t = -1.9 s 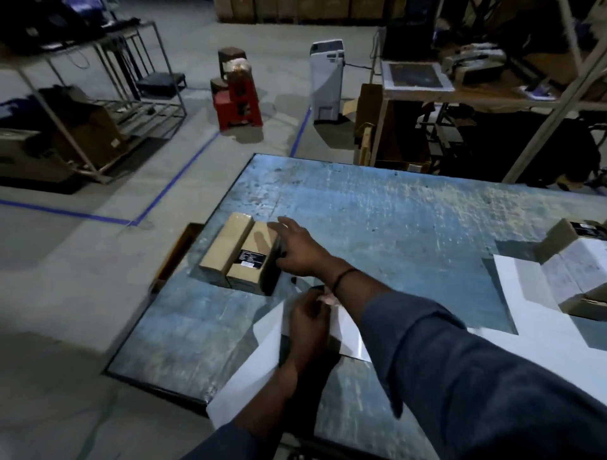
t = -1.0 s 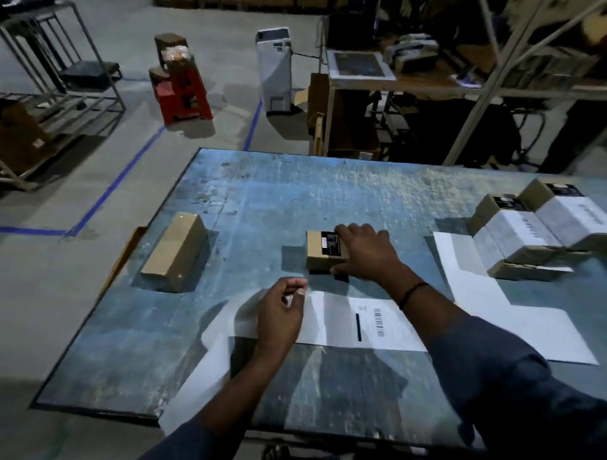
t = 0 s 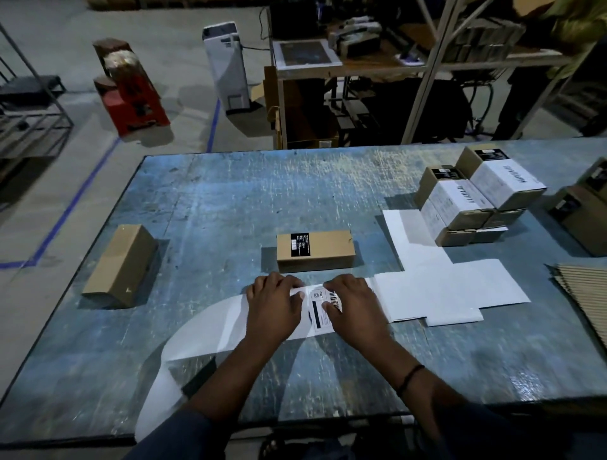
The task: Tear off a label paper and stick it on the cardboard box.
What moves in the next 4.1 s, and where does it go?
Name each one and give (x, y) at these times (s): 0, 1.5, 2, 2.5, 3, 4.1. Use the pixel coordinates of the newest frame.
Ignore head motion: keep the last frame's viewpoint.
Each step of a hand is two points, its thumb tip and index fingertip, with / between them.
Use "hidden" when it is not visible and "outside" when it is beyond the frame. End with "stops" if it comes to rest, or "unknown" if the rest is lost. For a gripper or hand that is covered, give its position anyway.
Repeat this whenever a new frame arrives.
white barcode shipping label: (329, 307) (325, 329) (322, 331) (319, 325) (316, 302) (358, 299)
long white label backing strip: (307, 311) (291, 339) (284, 339) (282, 331) (292, 311) (306, 298)
left hand: (298, 291)/(299, 286) (302, 293)/(306, 269) (300, 294)/(302, 268) (297, 292)/(304, 268) (290, 307)/(291, 294) (291, 305)/(278, 288)
right hand: (326, 306)/(327, 288) (308, 297)/(317, 302) (302, 299)/(314, 304) (315, 297)/(314, 301) (328, 290)/(327, 298) (387, 281)/(383, 282)

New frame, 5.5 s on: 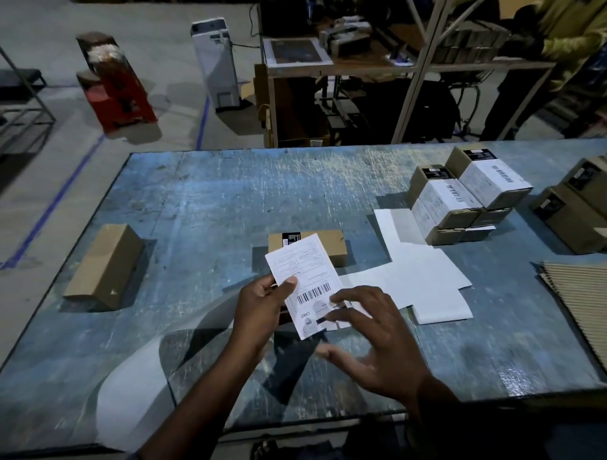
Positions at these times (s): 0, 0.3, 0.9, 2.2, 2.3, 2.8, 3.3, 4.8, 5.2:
small cardboard box with black sticker: (324, 243) (324, 243) (324, 243) (306, 239) (302, 239) (294, 243) (294, 243) (299, 240) (308, 244)
white barcode shipping label: (307, 285) (318, 272) (343, 298) (345, 235) (337, 238) (325, 243) (326, 243) (324, 249) (323, 255)
left hand: (294, 282)/(296, 272) (304, 280)/(302, 264) (334, 280)/(326, 276) (290, 239)/(291, 233) (290, 241)/(291, 235) (294, 241)/(290, 238) (295, 241)/(290, 239) (298, 239)/(303, 228) (300, 244)/(314, 227)
right hand: (320, 338)/(332, 318) (347, 288)/(345, 284) (357, 273)/(343, 269) (363, 232)/(363, 234) (355, 234)/(356, 235) (341, 237)/(344, 238) (341, 237)/(346, 239) (340, 241)/(344, 229) (340, 252)/(321, 232)

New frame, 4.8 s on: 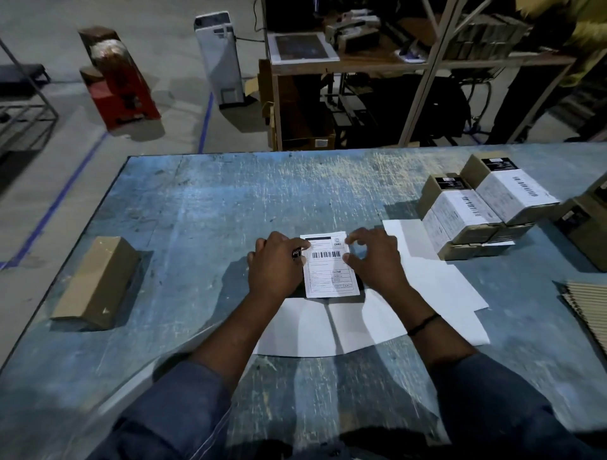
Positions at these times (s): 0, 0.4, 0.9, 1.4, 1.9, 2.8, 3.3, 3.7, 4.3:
small cardboard box with black sticker: (302, 264) (310, 267) (314, 267) (316, 267) (312, 254) (311, 251) (312, 250) (312, 249) (309, 265)
white barcode shipping label: (329, 266) (328, 272) (329, 268) (330, 267) (325, 256) (322, 248) (323, 245) (322, 244) (320, 256)
left hand: (301, 255)/(307, 243) (303, 260)/(319, 241) (305, 256)/(303, 247) (301, 257)/(302, 249) (295, 257)/(301, 242) (302, 265)/(299, 247) (321, 262)/(301, 250) (314, 267)/(299, 248) (301, 265)/(299, 252)
right hand: (346, 257)/(350, 245) (346, 269)/(325, 247) (345, 255)/(335, 249) (348, 255)/(354, 247) (343, 254)/(343, 245) (348, 266)/(340, 246) (331, 257)/(340, 242) (333, 261)/(343, 247) (337, 254)/(339, 243)

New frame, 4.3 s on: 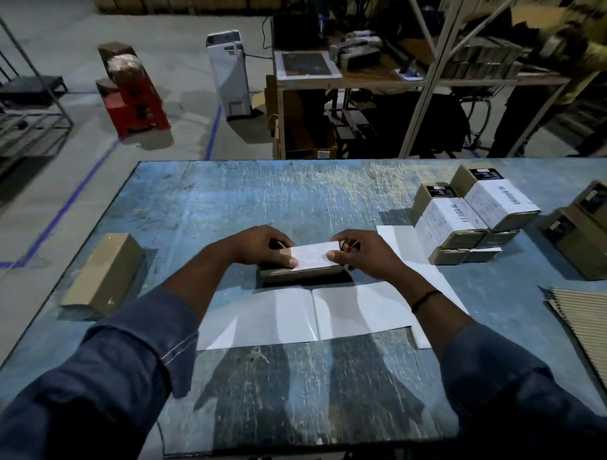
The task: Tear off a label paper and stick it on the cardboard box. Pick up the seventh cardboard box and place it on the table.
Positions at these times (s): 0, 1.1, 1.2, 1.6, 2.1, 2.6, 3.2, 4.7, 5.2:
small cardboard box with black sticker: (303, 264) (303, 260) (303, 260) (310, 260) (307, 258) (307, 259) (322, 273) (463, 192) (456, 191)
white barcode shipping label: (314, 256) (317, 253) (316, 253) (317, 253) (316, 251) (317, 251) (338, 274) (459, 196) (462, 198)
long white label backing strip: (315, 315) (315, 315) (315, 315) (315, 315) (315, 315) (315, 315) (315, 315) (344, 317) (311, 326)
left hand: (296, 263)/(295, 252) (302, 270)/(307, 259) (303, 269)/(305, 260) (305, 269)/(294, 258) (303, 271)/(297, 247) (305, 273)/(298, 248) (312, 284)/(300, 232) (340, 297)/(339, 285) (300, 299)/(300, 287)
right hand: (330, 255)/(333, 244) (346, 274)/(324, 254) (350, 275)/(329, 253) (337, 270)/(337, 252) (343, 265)/(334, 253) (331, 265)/(332, 259) (340, 298)/(350, 253) (454, 208)/(476, 195) (390, 240)/(403, 226)

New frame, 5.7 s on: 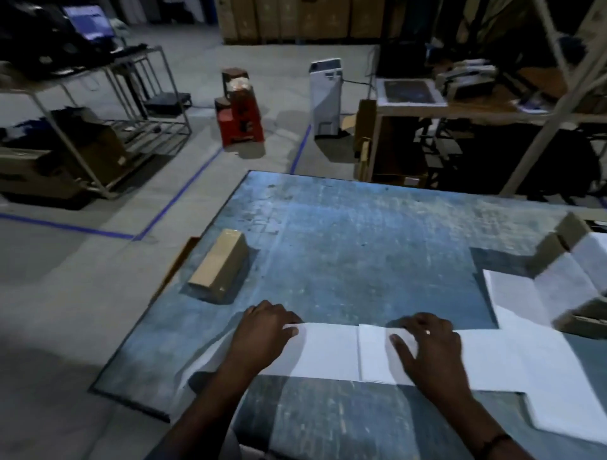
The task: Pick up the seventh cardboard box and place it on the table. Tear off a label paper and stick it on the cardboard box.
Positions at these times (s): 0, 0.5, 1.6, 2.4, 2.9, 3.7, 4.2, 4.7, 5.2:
small cardboard box with black sticker: (219, 264) (219, 264) (387, 313) (415, 295) (384, 295) (403, 271) stops
white barcode shipping label: hidden hidden hidden hidden hidden hidden hidden (333, 313) (352, 324)
long white label backing strip: (346, 353) (301, 339) (301, 339) (301, 339) (301, 339) (342, 357) (353, 339) (372, 323) (390, 330)
left hand: (298, 325)/(302, 316) (230, 289)/(181, 259) (363, 324)/(355, 277) (431, 332)/(407, 299) (377, 304)/(383, 267) (342, 311)/(340, 295) (363, 320)/(354, 321) (303, 290)/(301, 292) (317, 305)/(316, 305)
right hand: (399, 339)/(401, 328) (281, 269)/(284, 259) (412, 339)/(428, 298) (397, 288)/(426, 271) (403, 321)/(398, 273) (371, 363)/(372, 328) (351, 337)/(383, 306) (478, 312)/(488, 283) (536, 311)/(533, 296)

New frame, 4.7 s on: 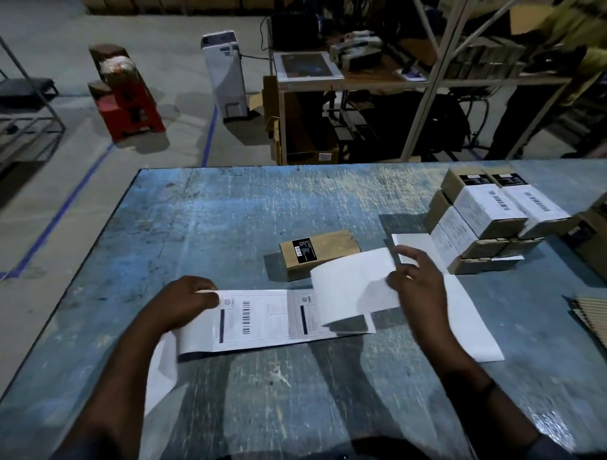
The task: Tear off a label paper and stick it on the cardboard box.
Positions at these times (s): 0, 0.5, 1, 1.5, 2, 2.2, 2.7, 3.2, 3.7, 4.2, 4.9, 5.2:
white barcode shipping label: (253, 319) (277, 324) (343, 316) (309, 347) (306, 348) (307, 348) (309, 347) (323, 318) (362, 312) (392, 295) (335, 306) (342, 350)
long white label backing strip: (296, 317) (315, 319) (279, 348) (273, 354) (269, 355) (268, 360) (272, 356) (267, 327) (275, 326) (305, 325) (350, 377) (350, 377)
left hand: (216, 302)/(216, 304) (239, 312)/(237, 312) (288, 311)/(289, 313) (284, 316)/(290, 314) (287, 315)/(290, 319) (285, 312)/(293, 319) (275, 311)/(283, 316) (246, 308)/(256, 310) (236, 312)/(248, 314) (278, 306)/(280, 290) (313, 304)/(321, 301) (332, 337)/(338, 316)
right hand: (389, 280)/(393, 251) (433, 268)/(429, 255) (290, 326)/(298, 327) (287, 318)/(300, 322) (292, 316)/(296, 319) (289, 318)/(298, 322) (302, 314)/(300, 320) (343, 305)/(343, 312) (398, 298)/(398, 307) (411, 277)/(411, 285) (357, 315)/(359, 317) (357, 308)/(353, 282)

